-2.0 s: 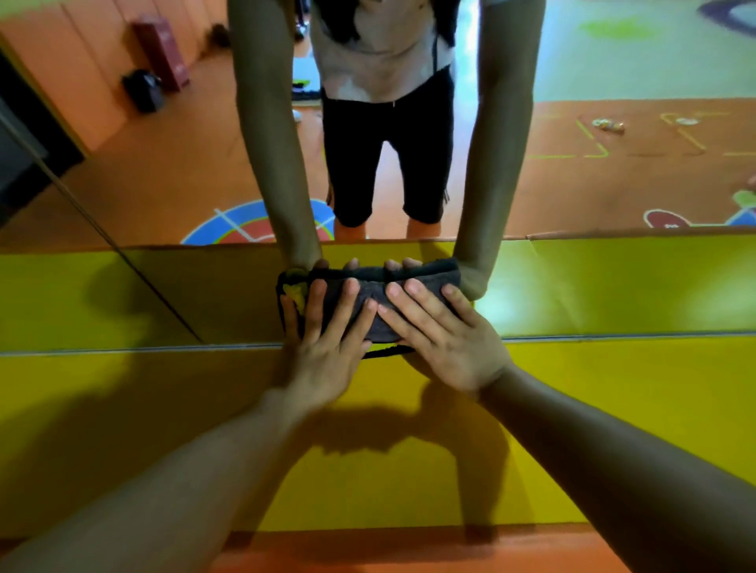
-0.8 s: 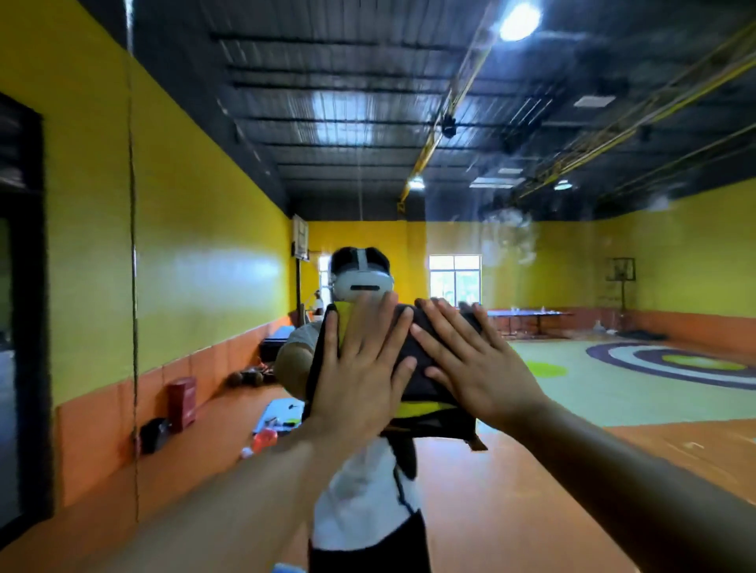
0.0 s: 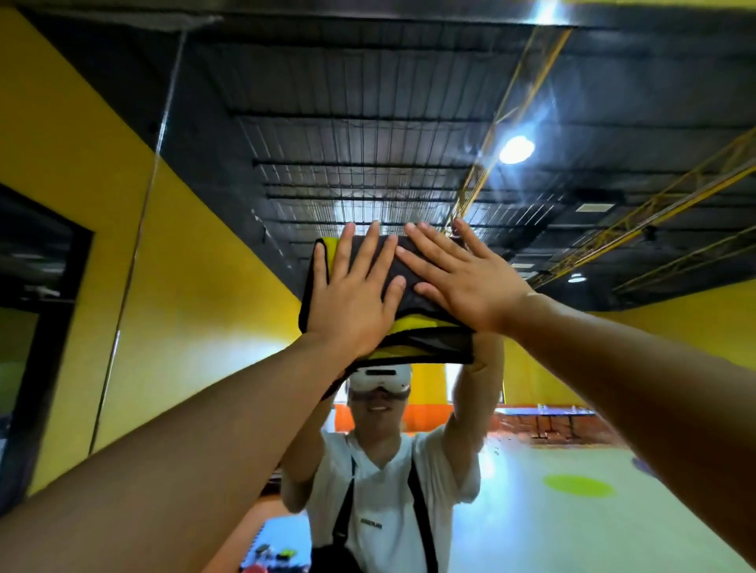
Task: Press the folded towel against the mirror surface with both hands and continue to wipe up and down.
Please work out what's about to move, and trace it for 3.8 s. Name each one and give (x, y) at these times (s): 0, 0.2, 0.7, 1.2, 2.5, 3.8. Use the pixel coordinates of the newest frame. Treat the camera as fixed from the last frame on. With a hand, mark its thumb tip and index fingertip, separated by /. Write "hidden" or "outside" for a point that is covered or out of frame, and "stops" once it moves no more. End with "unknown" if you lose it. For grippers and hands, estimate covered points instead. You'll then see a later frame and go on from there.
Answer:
folded gray and yellow towel: (390, 298) (391, 295) (408, 297) (470, 322) outside outside
left hand: (399, 276)/(387, 233) (385, 262)/(378, 222) (411, 270)/(404, 228) (471, 304)/(469, 260) outside outside
right hand: (420, 281)/(405, 245) (411, 271)/(406, 231) (428, 277)/(426, 239) (492, 308)/(487, 266) outside outside

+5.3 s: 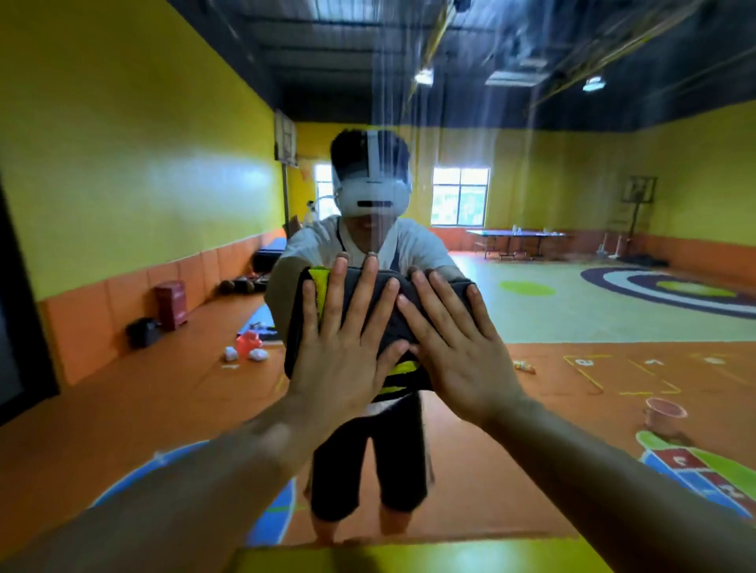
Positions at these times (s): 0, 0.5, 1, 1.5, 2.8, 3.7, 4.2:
folded gray and yellow towel: (384, 333) (389, 77) outside outside outside (500, 318) (484, 475)
left hand: (403, 334)/(387, 274) (408, 68)/(392, 0) outside outside outside (494, 322)/(497, 272) (480, 487)/(480, 445)
right hand: (417, 337)/(411, 291) (427, 75)/(419, 10) outside outside outside (512, 325)/(517, 274) (489, 496)/(493, 449)

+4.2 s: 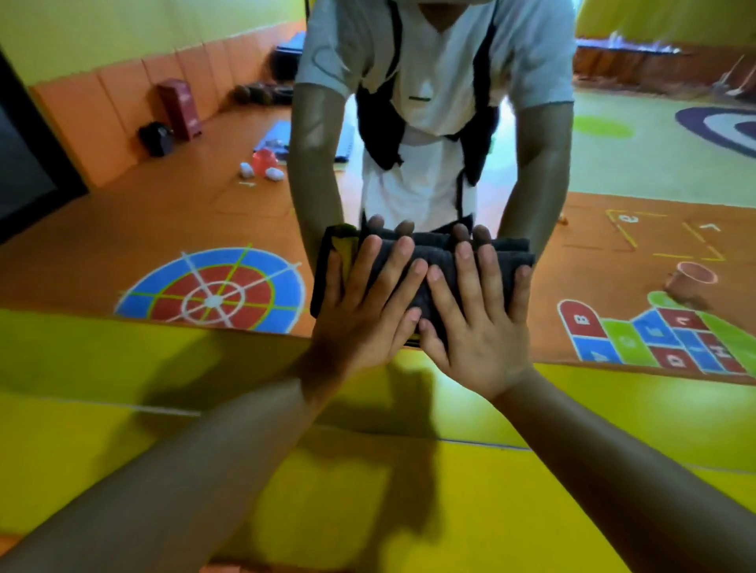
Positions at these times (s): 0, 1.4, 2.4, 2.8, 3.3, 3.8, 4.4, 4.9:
folded gray and yellow towel: (419, 287) (441, 413) hidden hidden hidden hidden hidden hidden
left hand: (414, 300)/(420, 251) (442, 427)/(440, 396) unknown
right hand: (425, 310)/(436, 258) (464, 419)/(452, 405) unknown

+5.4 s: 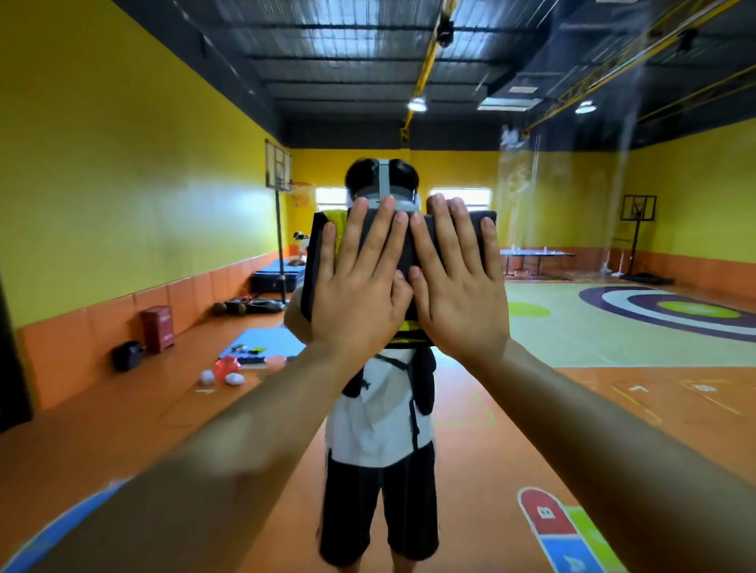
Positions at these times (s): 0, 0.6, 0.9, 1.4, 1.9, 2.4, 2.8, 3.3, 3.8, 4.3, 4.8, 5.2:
folded gray and yellow towel: (402, 278) (402, 467) (400, 548) outside outside outside (486, 475) (517, 254) outside outside outside outside
left hand: (396, 268)/(394, 212) (403, 470)/(400, 427) (403, 557)/(399, 517) outside outside outside (502, 481)/(489, 431) (535, 245)/(518, 185) outside outside outside outside
right hand: (421, 261)/(426, 211) (413, 476)/(413, 432) (409, 563)/(409, 524) outside outside outside (512, 480)/(501, 443) (550, 252)/(544, 201) outside outside outside outside

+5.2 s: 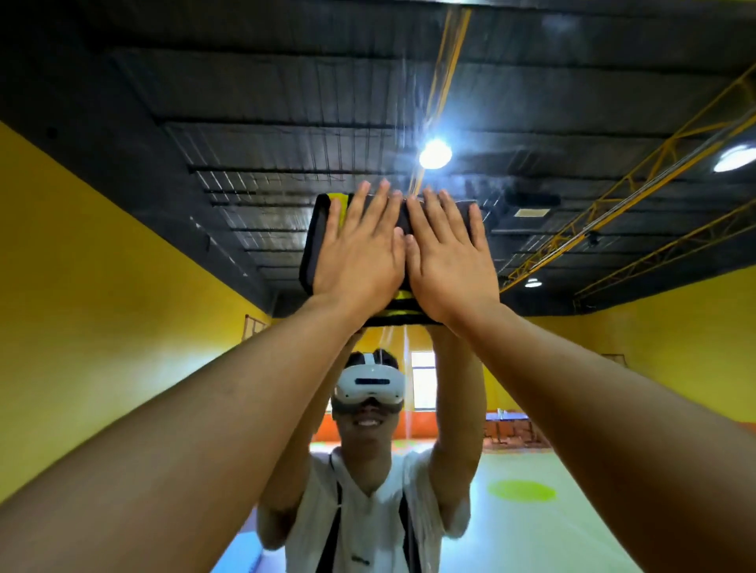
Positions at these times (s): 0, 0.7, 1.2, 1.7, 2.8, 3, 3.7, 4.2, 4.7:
folded gray and yellow towel: (396, 259) (386, 406) outside outside outside outside outside outside (480, 341)
left hand: (396, 228)/(389, 187) (383, 385)/(374, 329) outside/(370, 497) outside outside outside outside outside/(497, 572) (487, 325)/(469, 282)
right hand: (411, 234)/(415, 195) (404, 386)/(408, 335) outside/(411, 504) outside outside outside outside outside (501, 333)/(492, 288)

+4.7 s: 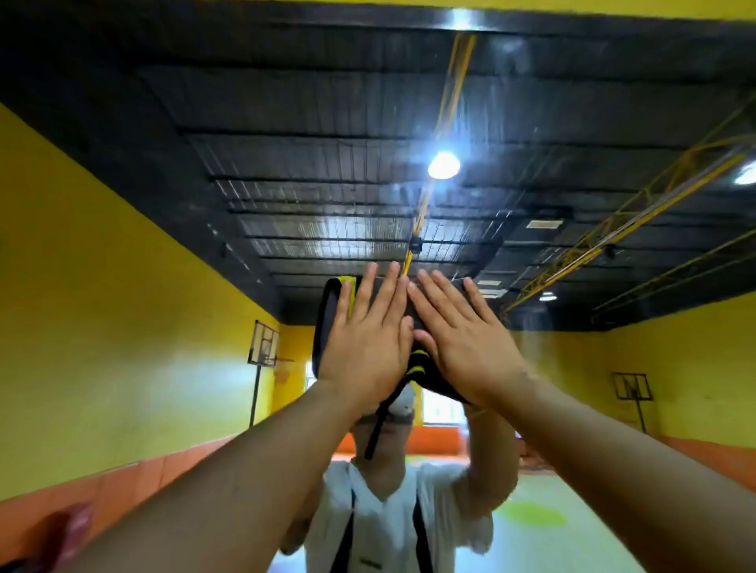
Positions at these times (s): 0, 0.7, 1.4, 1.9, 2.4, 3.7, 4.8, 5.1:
folded gray and yellow towel: (402, 334) (407, 258) (489, 278) (511, 365) (528, 491) outside outside outside
left hand: (404, 318)/(397, 281) (397, 224)/(387, 189) (489, 255)/(477, 219) (505, 347)/(491, 303) (515, 473)/(504, 415) outside outside outside
right hand: (418, 326)/(417, 287) (415, 224)/(428, 194) (506, 254)/(509, 219) (523, 346)/(524, 302) (540, 474)/(542, 418) outside outside outside

